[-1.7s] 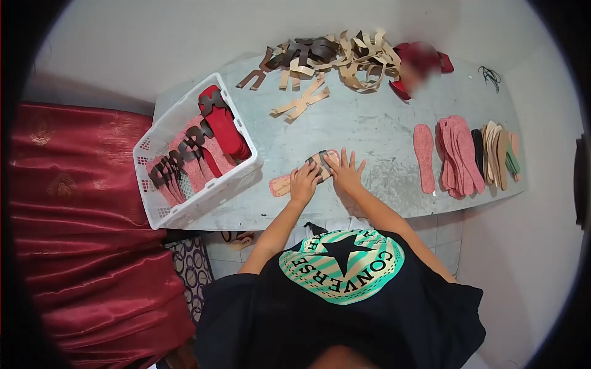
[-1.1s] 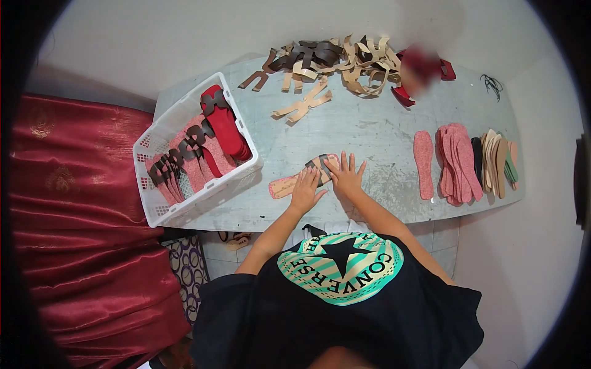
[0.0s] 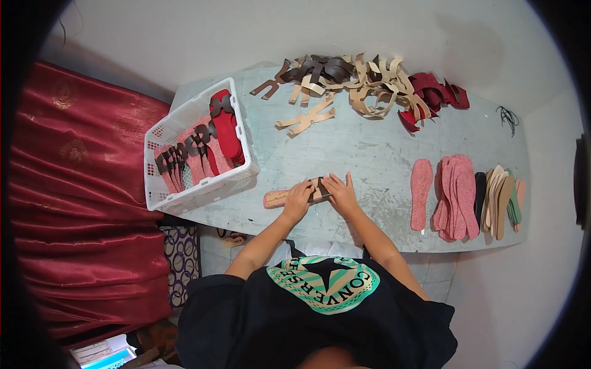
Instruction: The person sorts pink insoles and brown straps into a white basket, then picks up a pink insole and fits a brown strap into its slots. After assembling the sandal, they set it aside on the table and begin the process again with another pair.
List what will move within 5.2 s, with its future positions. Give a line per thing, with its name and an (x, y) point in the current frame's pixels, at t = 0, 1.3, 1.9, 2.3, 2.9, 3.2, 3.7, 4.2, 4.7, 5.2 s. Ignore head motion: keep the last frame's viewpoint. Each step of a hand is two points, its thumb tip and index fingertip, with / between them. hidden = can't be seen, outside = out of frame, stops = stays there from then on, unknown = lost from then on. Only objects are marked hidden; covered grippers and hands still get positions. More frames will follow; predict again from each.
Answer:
pink sandal with dark brown strap: (298, 193) (254, 196) (187, 210) (162, 191) (157, 156) (181, 160) (192, 161) (196, 159) (204, 159) (199, 159)
left hand: (310, 198)/(313, 185) (249, 203)/(253, 192) (191, 206)/(190, 195) (166, 188)/(161, 176) (157, 150)/(153, 137) (180, 159)/(177, 147) (192, 156)/(181, 150) (193, 154)/(186, 153) (203, 155)/(201, 154) (199, 152)/(196, 149)
right hand: (331, 195)/(323, 181) (266, 196)/(257, 189) (191, 195)/(189, 190) (162, 177)/(161, 172) (152, 141)/(150, 136) (177, 151)/(174, 143) (187, 147)/(181, 138) (191, 146)/(186, 136) (193, 145)/(189, 136) (195, 151)/(184, 138)

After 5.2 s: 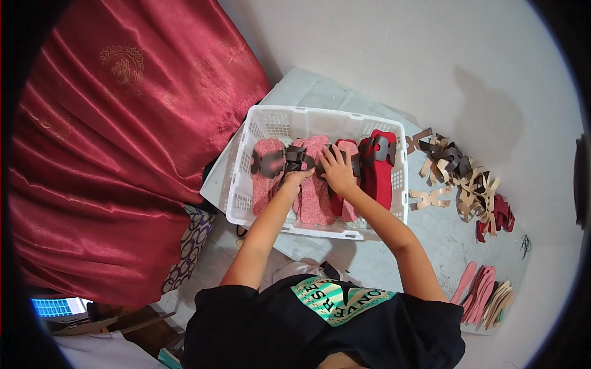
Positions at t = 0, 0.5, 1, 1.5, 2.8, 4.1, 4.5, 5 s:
left hand: (312, 170)/(304, 161) (314, 170)/(301, 157) (309, 168)/(306, 167) (306, 168)/(303, 167) (313, 167)/(304, 170) (310, 179)/(297, 172) (311, 182)/(298, 173) (320, 186)/(309, 169)

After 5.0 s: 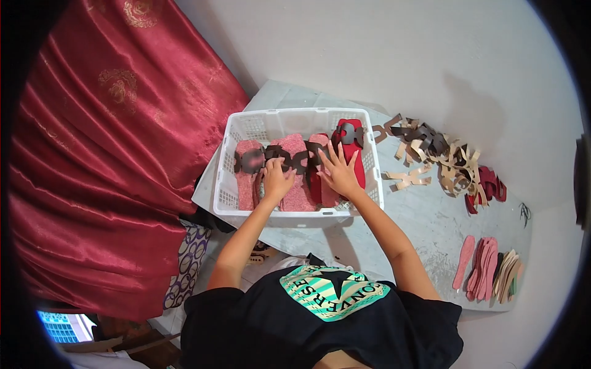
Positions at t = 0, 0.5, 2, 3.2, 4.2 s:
pink insole: (464, 261) (464, 261) (465, 264) (428, 207) (408, 190)
left hand: (294, 172)/(282, 159) (401, 215)/(404, 201) (438, 277)/(442, 267) (429, 211)/(430, 207) (409, 194)/(411, 189)
right hand: (320, 174)/(320, 150) (412, 219)/(427, 205) (452, 283)/(462, 279) (451, 226)/(458, 217) (437, 145)/(435, 141)

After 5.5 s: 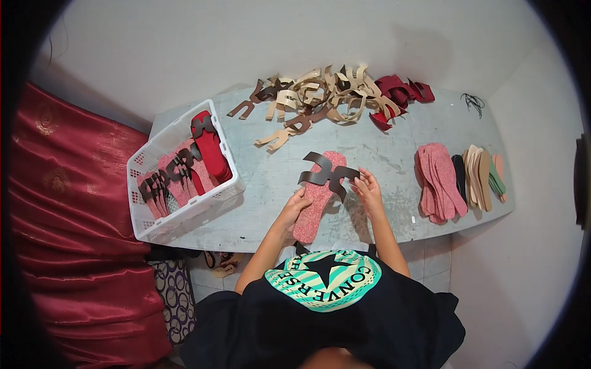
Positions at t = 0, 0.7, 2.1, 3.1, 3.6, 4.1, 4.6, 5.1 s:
pink insole: (318, 196) (319, 199) (319, 200) (306, 169) (300, 205) stops
dark brown H-shaped strap: (329, 174) (329, 177) (329, 178) (299, 163) (311, 201) stops
left hand: (313, 199)/(318, 187) (312, 207)/(318, 189) (316, 189)/(321, 188) (303, 177)/(300, 175) (307, 214)/(308, 203) (307, 224)/(310, 204) (312, 218)/(310, 203) (313, 217)/(309, 201)
right hand: (357, 178)/(359, 169) (359, 177)/(361, 168) (356, 179)/(359, 170) (360, 180)/(363, 168) (361, 184)/(363, 176) (342, 210)/(338, 201) (339, 218)/(330, 209) (337, 221)/(328, 211)

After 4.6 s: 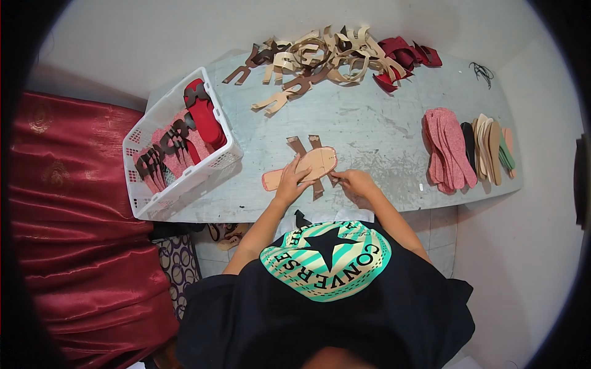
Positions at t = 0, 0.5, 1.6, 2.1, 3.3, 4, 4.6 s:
right hand: (342, 184)/(333, 173) (341, 186)/(331, 176) (341, 187)/(331, 176) (341, 188)/(332, 178) (327, 162)/(330, 163) (327, 163)/(331, 158) (327, 162)/(346, 136)

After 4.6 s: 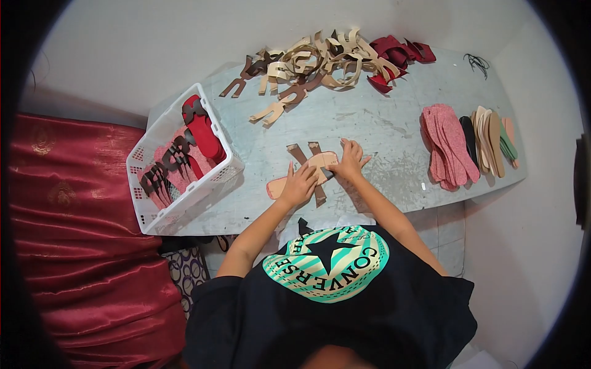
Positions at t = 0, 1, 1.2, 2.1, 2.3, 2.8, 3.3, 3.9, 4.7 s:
left hand: (315, 184)/(316, 177) (321, 182)/(324, 173) (317, 174)/(321, 164) (316, 149)/(310, 148) (320, 151)/(314, 151) (325, 162)/(321, 161) (324, 165)/(321, 159) (322, 165)/(322, 159) (323, 172)/(323, 164)

